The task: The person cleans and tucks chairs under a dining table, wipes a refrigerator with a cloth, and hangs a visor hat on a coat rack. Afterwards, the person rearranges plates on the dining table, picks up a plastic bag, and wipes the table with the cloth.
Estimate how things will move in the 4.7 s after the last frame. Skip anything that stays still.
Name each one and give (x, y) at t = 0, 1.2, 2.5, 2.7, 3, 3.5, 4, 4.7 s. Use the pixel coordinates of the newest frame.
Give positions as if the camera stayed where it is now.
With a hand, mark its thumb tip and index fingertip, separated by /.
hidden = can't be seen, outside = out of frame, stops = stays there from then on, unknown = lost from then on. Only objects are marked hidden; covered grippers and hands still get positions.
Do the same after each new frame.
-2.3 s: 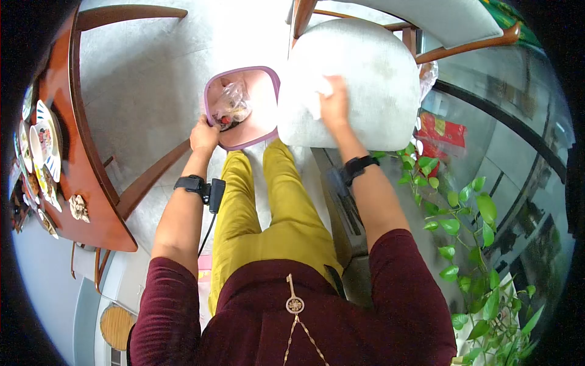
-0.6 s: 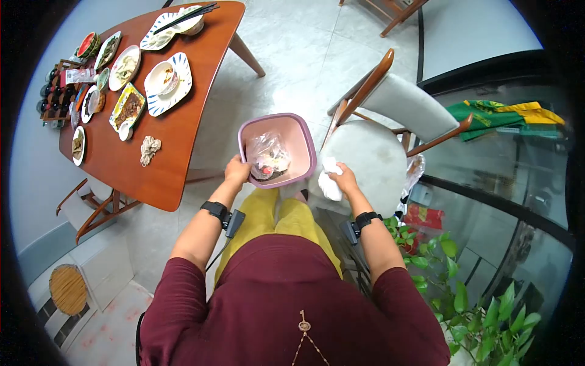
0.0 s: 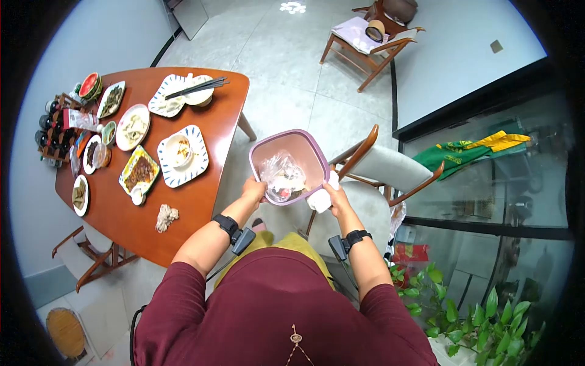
pink trash bin with purple rim: (289, 167) (301, 69) (259, 68) (260, 75) (265, 74) (273, 77) stops
white cleaning cloth: (322, 195) (330, 57) (265, 38) (267, 52) (269, 57) (278, 49) (282, 43) (368, 58)
left hand: (266, 186)/(264, 180) (296, 40)/(292, 46) (237, 37)/(233, 38) (235, 43)/(231, 44) unknown
right hand: (324, 182)/(324, 179) (328, 47)/(327, 49) (260, 36)/(264, 34) (261, 48)/(265, 48) (264, 54)/(267, 55) (273, 47)/(276, 48) (280, 43)/(276, 43) (370, 58)/(362, 61)

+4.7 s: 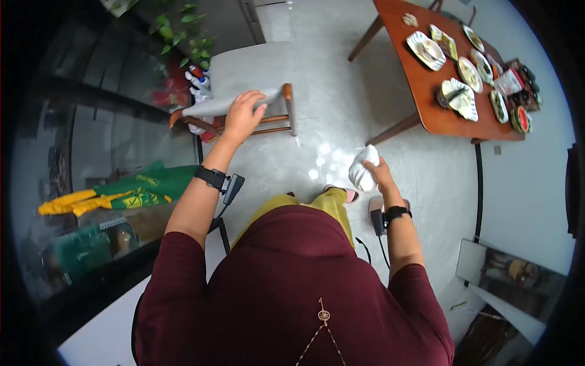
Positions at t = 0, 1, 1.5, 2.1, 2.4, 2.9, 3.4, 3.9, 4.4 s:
white cleaning cloth: (363, 169) (271, 73) (255, 55) (259, 56) (267, 54) (287, 64) (329, 43) (370, 39) (380, 33)
wooden chair with gray cushions: (245, 91) (206, 60) (197, 44) (207, 37) (216, 31) (256, 10) outside outside outside
left hand: (264, 107)/(262, 97) (163, 96)/(164, 105) (166, 77)/(170, 88) (175, 71)/(174, 80) (184, 58)/(179, 64) (213, 25)/(208, 29) outside outside outside
right hand: (364, 162)/(369, 156) (249, 60)/(272, 60) (234, 47)/(255, 57) (252, 46)/(256, 53) (262, 44)/(265, 52) (291, 51)/(290, 59) (337, 34)/(334, 40) (379, 32)/(377, 40) (391, 29)/(386, 33)

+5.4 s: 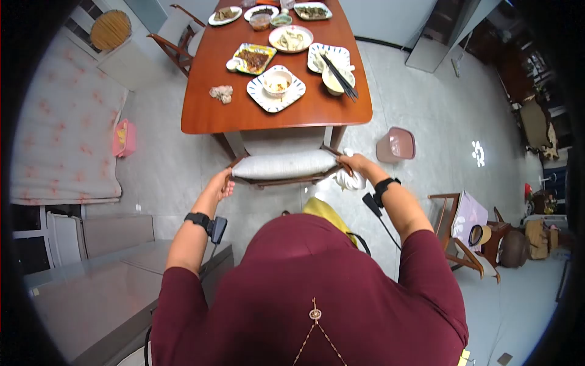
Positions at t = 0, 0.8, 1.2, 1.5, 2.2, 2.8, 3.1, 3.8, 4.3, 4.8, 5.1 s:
white cleaning cloth: (349, 177) (340, 189) (336, 193) (345, 185) (360, 162) (359, 171) (358, 172) (349, 186) (344, 179) (335, 168) (331, 162)
wooden chair with gray cushions: (284, 159) (275, 167) (275, 168) (279, 165) (290, 145) (288, 154) (285, 154) (282, 169) (282, 166) (278, 158) (274, 155)
left hand: (230, 168)/(233, 176) (214, 182)/(216, 187) (214, 184)/(216, 188) (220, 176)/(222, 180) (237, 151)/(236, 155) (234, 162)/(233, 163) (230, 163)/(230, 166) (225, 177)/(228, 180) (226, 172)/(226, 173) (220, 159)/(218, 162) (215, 153)/(213, 156)
right hand: (338, 158)/(350, 172) (329, 171)/(337, 182) (325, 174)/(334, 185) (334, 168)/(342, 178) (351, 145)/(357, 157) (351, 153)/(356, 163) (349, 154)/(353, 162) (340, 167)/(347, 176) (336, 161)/(345, 172) (328, 149)/(335, 157) (324, 144)/(330, 152)

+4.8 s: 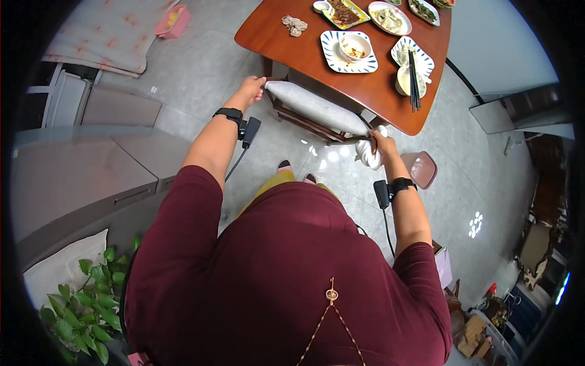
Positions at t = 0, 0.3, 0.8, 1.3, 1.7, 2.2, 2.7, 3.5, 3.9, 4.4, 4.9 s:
white cleaning cloth: (368, 152) (367, 144) (366, 138) (364, 147) (365, 142) (359, 139) (364, 161) (281, 213) (174, 245) (159, 248) (156, 228)
wooden chair with gray cushions: (318, 109) (316, 105) (317, 101) (316, 98) (315, 98) (314, 93) (315, 98) (313, 112) stops
left hand: (265, 78)/(261, 80) (264, 70)/(260, 72) (260, 62)/(251, 60) (247, 77)/(244, 79) (249, 76)/(251, 78) (247, 71)/(247, 72) (244, 145)/(245, 144) (200, 231)/(202, 224) (183, 251)/(158, 234) (151, 251)/(151, 247) (148, 236)/(146, 225)
right hand: (372, 131)/(374, 143) (372, 124)/(373, 135) (369, 116)/(369, 126) (362, 126)/(366, 129) (367, 125)/(370, 126) (361, 121)/(366, 123) (358, 138)/(371, 139) (268, 210)/(271, 189) (161, 237)/(172, 226) (178, 230)/(187, 227) (191, 213)/(201, 213)

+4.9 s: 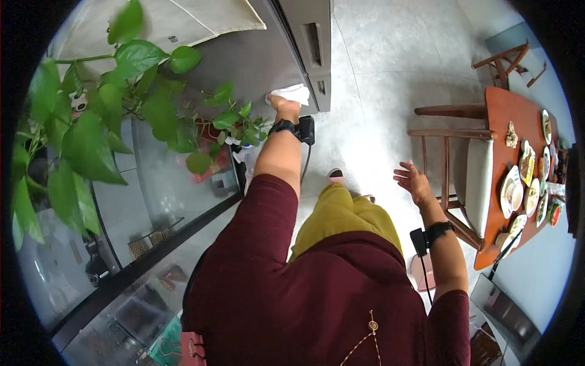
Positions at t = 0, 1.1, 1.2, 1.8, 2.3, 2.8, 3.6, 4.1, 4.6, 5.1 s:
white cleaning cloth: (291, 95) (317, 96) (319, 98) (383, 248) (402, 318) (400, 304) (366, 208) (319, 113) (384, 201) (443, 319)
left hand: (268, 88)/(279, 77) (319, 93)/(320, 90) (302, 90)/(312, 82) (385, 239)/(394, 233) (406, 315)/(410, 305) (402, 312)/(406, 296) unknown
right hand: (410, 161)/(399, 165) (391, 173)/(387, 176) (398, 184)/(395, 185) (410, 267)/(406, 254) (418, 324)/(421, 310) (419, 318)/(409, 300) unknown

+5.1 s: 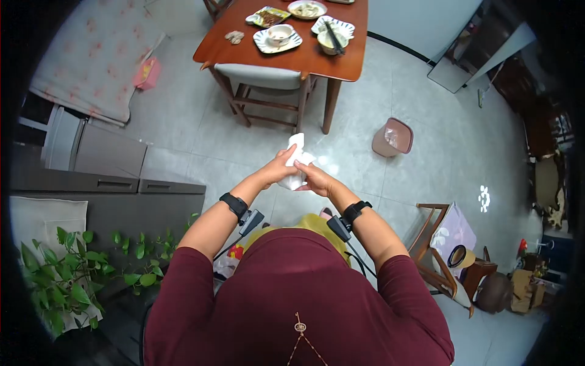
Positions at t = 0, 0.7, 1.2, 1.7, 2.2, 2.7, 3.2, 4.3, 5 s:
white cleaning cloth: (295, 162) (419, 142) (451, 163) (478, 172) (499, 179) (499, 166) (481, 144) (409, 67) (436, 91)
left hand: (296, 170)/(296, 146) (394, 130)/(390, 124) (391, 106)/(387, 108) (473, 151)/(467, 146) (497, 181)/(496, 177) (500, 167)/(498, 166) (480, 146)/(479, 136) (410, 67)/(407, 62) (441, 102)/(440, 91)
right hand: (296, 162)/(293, 161) (422, 144)/(416, 140) (452, 165)/(450, 164) (481, 173)/(477, 171) (509, 183)/(500, 178) (502, 207)/(497, 206) (492, 204)/(487, 204) (482, 156)/(479, 157) (498, 215)/(496, 214)

